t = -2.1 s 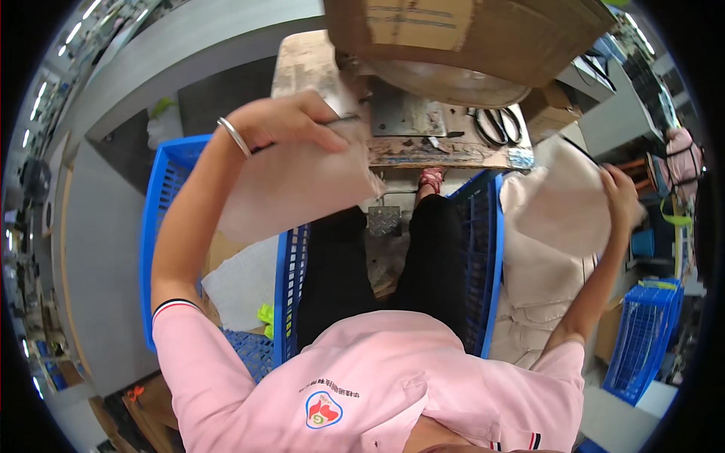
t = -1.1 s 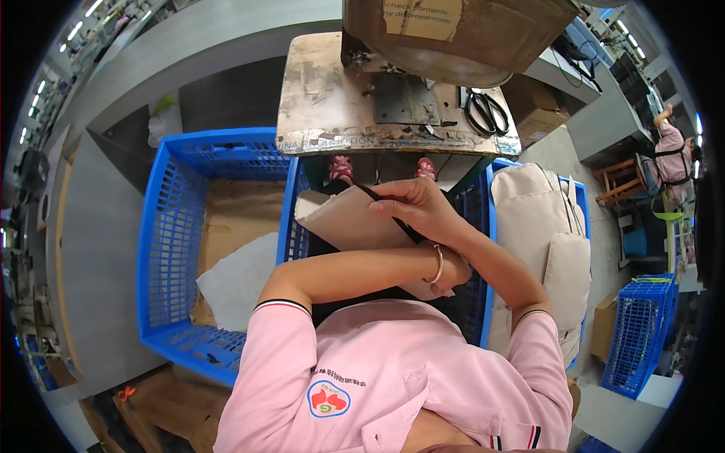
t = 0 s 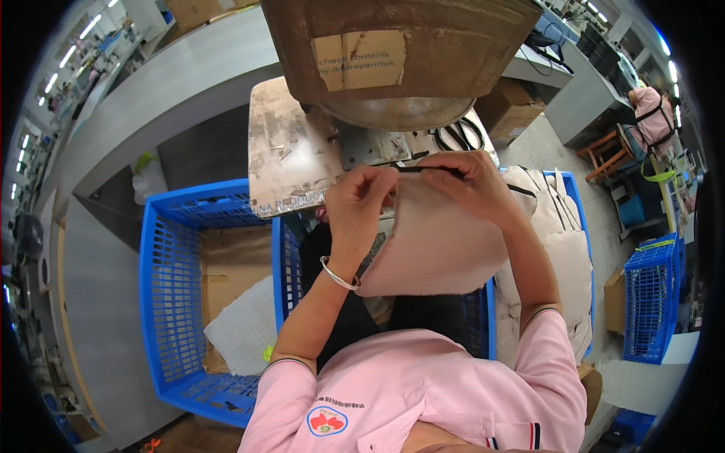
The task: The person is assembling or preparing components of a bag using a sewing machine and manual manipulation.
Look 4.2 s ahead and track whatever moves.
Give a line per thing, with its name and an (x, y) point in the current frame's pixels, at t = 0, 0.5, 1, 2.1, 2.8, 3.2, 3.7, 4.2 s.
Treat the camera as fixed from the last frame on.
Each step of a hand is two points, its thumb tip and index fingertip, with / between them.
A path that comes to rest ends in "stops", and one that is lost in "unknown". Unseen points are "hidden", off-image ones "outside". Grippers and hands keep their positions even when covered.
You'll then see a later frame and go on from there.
beige fabric pouch with black zipper: (439, 232) (436, 222) (380, 284) (408, 261) (343, 202) (358, 206) (441, 260) (625, 264)
black-handled scissors: (457, 133) (457, 133) (457, 133) (418, 218) (448, 223) (472, 175) (475, 142) (475, 142)
left hand: (388, 174)/(387, 177) (378, 193)/(393, 187) (314, 260)/(320, 252) (376, 187)/(379, 178) (358, 134)/(346, 138) (363, 158)/(356, 153) (404, 231)/(410, 221) (448, 281)/(458, 267)
right hand: (432, 175)/(427, 167) (423, 176)/(420, 179) (432, 155)/(432, 144) (418, 250)/(429, 219) (434, 236)/(443, 240) (464, 193)/(482, 186) (425, 287)/(412, 245) (605, 312)/(618, 290)

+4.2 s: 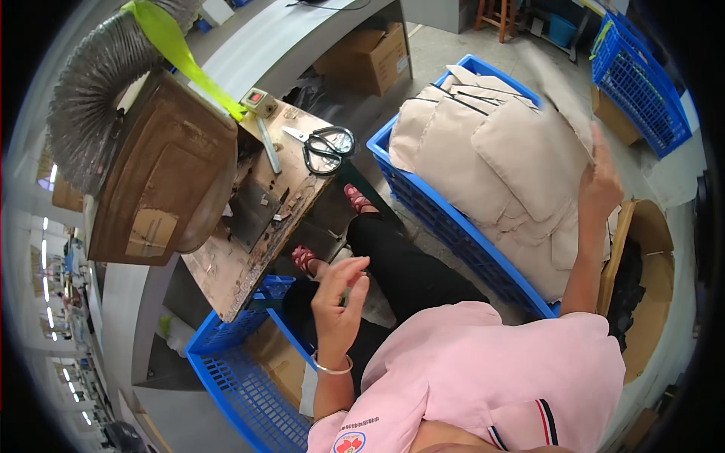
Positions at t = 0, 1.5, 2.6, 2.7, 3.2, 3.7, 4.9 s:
beige fabric pouch with black zipper: (563, 96) (564, 165) stops
thin black cord: hidden (350, 146) (387, 153) (387, 155) (355, 135) (346, 129) (356, 119)
left hand: (367, 280)/(366, 262) (298, 314)/(303, 314) (356, 163)/(350, 153) (356, 156)/(347, 144) (353, 146)/(345, 140) (350, 140)/(341, 132) (352, 127)/(350, 121)
right hand: (588, 160)/(581, 128) (369, 135)/(365, 131) (372, 106)/(363, 101) (367, 110)/(358, 101) (352, 118)/(347, 117) (344, 128)/(329, 116) (359, 103)/(356, 107)

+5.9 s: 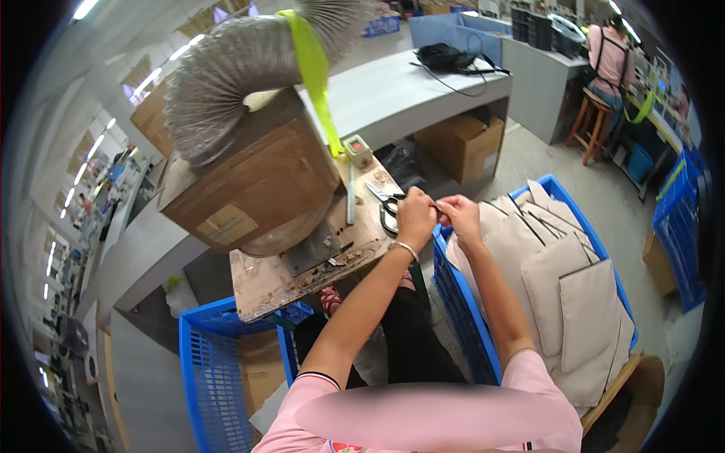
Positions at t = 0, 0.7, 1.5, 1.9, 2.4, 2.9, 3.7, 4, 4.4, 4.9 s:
thin black cord: (437, 208) (445, 208) (444, 221) (435, 215) (418, 222) (442, 201) (442, 212) (445, 218) (448, 220) (428, 235)
left hand: (433, 209)/(433, 208) (439, 209)/(440, 207) (445, 209)/(440, 207) (437, 208)/(434, 208) (407, 197)/(401, 197) (438, 223)/(430, 199) (429, 208)/(429, 207) (430, 208)/(431, 209) (433, 208)/(432, 208) (414, 276)/(404, 257)
right hand: (441, 203)/(441, 202) (444, 205)/(442, 214) (449, 205)/(447, 215) (440, 206)/(436, 213) (433, 229)/(431, 231) (462, 211)/(463, 213) (455, 213)/(454, 211) (461, 223)/(459, 222) (527, 242)/(532, 227) (561, 285)/(576, 274)

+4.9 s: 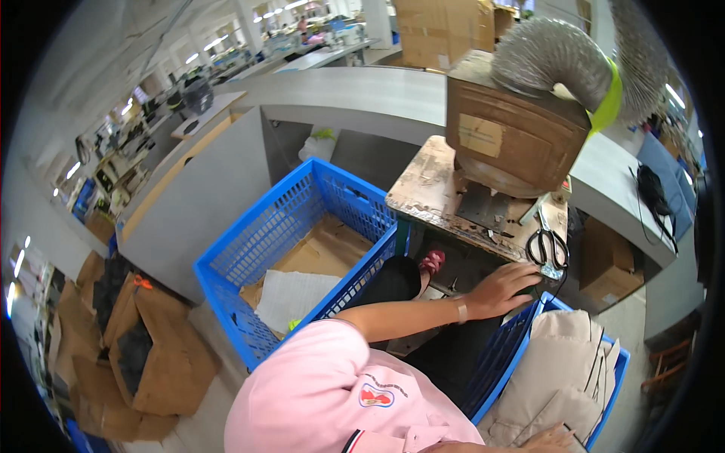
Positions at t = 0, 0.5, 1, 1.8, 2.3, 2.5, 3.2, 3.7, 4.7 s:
bundle of neon green fabric strips: (293, 325) (293, 325) (293, 325) (293, 325) (299, 321) (303, 323) (306, 318) (276, 242) (273, 252)
small black bag with strap: hidden hidden hidden (248, 394) (248, 394) (248, 394) (248, 394) (248, 394) (282, 426)
left hand: (525, 300)/(535, 280) (276, 328)/(266, 323) (287, 317)/(288, 331) (312, 327)/(308, 331) (314, 329)/(308, 334) (315, 333)/(301, 336) (310, 327)/(307, 334) (290, 268)/(294, 273) (264, 406)/(265, 412)
right hand: (557, 428)/(572, 433) (573, 395)/(594, 397) (501, 363)/(523, 354) (450, 344)/(456, 331) (380, 297)/(374, 280) (372, 292)/(368, 280) (363, 286)/(359, 282) (292, 257)/(308, 263) (287, 247)/(308, 255)

